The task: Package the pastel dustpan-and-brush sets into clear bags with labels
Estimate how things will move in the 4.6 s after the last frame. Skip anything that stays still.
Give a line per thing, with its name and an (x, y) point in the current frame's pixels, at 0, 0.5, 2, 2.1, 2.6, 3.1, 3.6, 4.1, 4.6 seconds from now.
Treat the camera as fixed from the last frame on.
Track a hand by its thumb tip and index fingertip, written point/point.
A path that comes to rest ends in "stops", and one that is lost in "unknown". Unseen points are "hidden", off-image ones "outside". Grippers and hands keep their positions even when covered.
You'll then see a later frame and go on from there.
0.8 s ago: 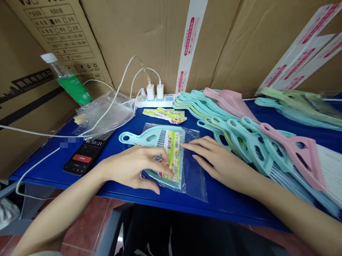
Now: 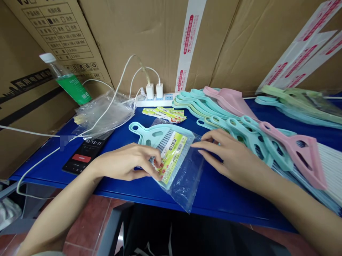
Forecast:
mint dustpan-and-brush set in a clear labeled bag: (168, 152) (171, 153) (173, 146) (173, 146) (174, 146) stops
left hand: (155, 175)/(163, 187) (149, 169)/(158, 188) (156, 159)/(155, 160) (158, 168)/(157, 165) (155, 164)/(158, 167) (151, 164)/(154, 171) (150, 164)/(154, 171) (147, 164)/(157, 170) (146, 164)/(157, 170)
right hand: (201, 148)/(188, 148) (207, 146)/(198, 151) (211, 160)/(211, 169) (210, 160)/(210, 169) (209, 162)/(209, 170) (204, 161)/(208, 171) (203, 164)/(210, 173) (202, 158)/(197, 159) (200, 162)/(189, 149)

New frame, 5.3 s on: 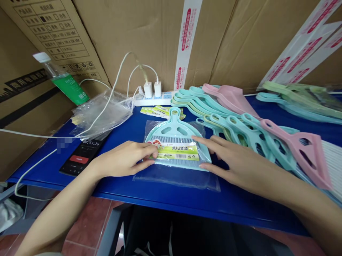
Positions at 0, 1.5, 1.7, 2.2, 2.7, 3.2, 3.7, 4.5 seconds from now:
left hand: (154, 161)/(154, 163) (153, 154)/(153, 161) (153, 152)/(151, 158) (155, 156)/(152, 158) (154, 151)/(151, 152) (151, 150)/(153, 150) (156, 153)/(171, 157) (151, 152)/(171, 153)
right hand: (198, 160)/(188, 138) (199, 164)/(193, 167) (196, 185)/(196, 171) (197, 162)/(205, 172) (203, 157)/(209, 160) (202, 157)/(207, 156) (203, 158)/(203, 150) (203, 155)/(197, 148)

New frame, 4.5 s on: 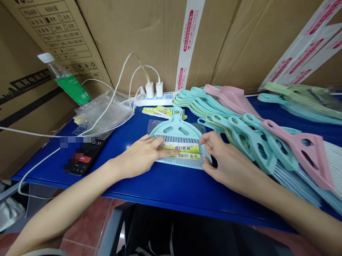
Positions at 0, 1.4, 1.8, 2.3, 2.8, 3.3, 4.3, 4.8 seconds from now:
left hand: (154, 152)/(173, 153) (154, 150)/(170, 151) (143, 141)/(158, 149) (135, 140)/(150, 150) (141, 140)/(149, 148) (153, 153)/(159, 158) (154, 154)/(163, 156) (143, 148)/(152, 153)
right hand: (206, 155)/(200, 148) (187, 165)/(173, 154) (192, 162)/(177, 155) (201, 157)/(195, 162) (197, 145)/(211, 159) (193, 153)/(193, 159) (189, 155)/(188, 161) (201, 151)/(198, 160)

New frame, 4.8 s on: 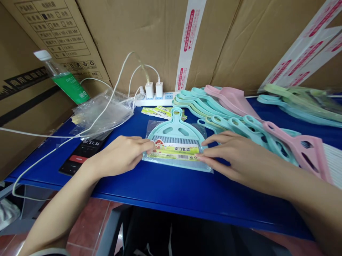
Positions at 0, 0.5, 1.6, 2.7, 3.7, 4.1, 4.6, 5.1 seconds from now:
left hand: (142, 149)/(151, 155) (140, 147)/(145, 156) (152, 159)/(170, 156) (153, 160)/(173, 158) (151, 155)/(163, 158) (143, 151)/(157, 160) (143, 150)/(144, 160) (144, 152)/(147, 158)
right hand: (201, 153)/(198, 162) (202, 149)/(205, 162) (190, 163)/(180, 159) (194, 161)/(182, 162) (200, 158)/(190, 163) (216, 155)/(202, 165) (213, 153)/(214, 167) (210, 154)/(206, 167)

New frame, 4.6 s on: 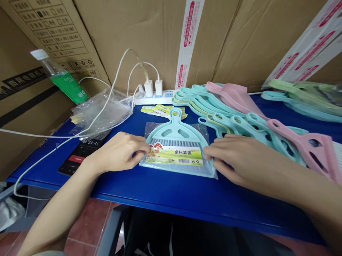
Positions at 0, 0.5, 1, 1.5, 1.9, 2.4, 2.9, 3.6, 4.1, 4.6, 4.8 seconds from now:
left hand: (141, 150)/(143, 160) (143, 152)/(146, 158) (147, 152)/(146, 158) (153, 154)/(153, 156) (155, 159)/(172, 157) stops
right hand: (214, 153)/(215, 167) (210, 154)/(206, 168) (210, 151)/(207, 163) (200, 156)/(190, 161) (197, 160)/(178, 161) (198, 161)/(180, 164) stops

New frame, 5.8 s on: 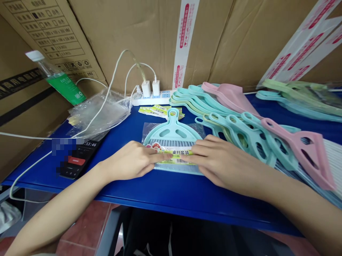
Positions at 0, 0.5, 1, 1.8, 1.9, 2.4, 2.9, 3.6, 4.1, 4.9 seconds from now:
mint dustpan-and-brush set in a clear labeled bag: (173, 147) (173, 147) (173, 147) (173, 148) (174, 148) (174, 147) (174, 147) (173, 147) (174, 141) (189, 138)
left hand: (152, 160)/(171, 156) (151, 161)/(169, 156) (151, 159)/(167, 157) (149, 156)/(160, 160) (147, 155)/(155, 161) (146, 152)/(143, 161) (148, 150)/(147, 153) (145, 146)/(143, 148) (148, 155)/(143, 158) (144, 135)/(137, 129)
right hand: (197, 158)/(183, 164) (197, 158)/(189, 166) (200, 160)/(191, 167) (212, 156)/(204, 169) (211, 155)/(207, 169) (207, 151)/(208, 164) (200, 151)/(198, 160) (199, 148)/(198, 143) (195, 135)/(195, 114) (201, 122)/(189, 121)

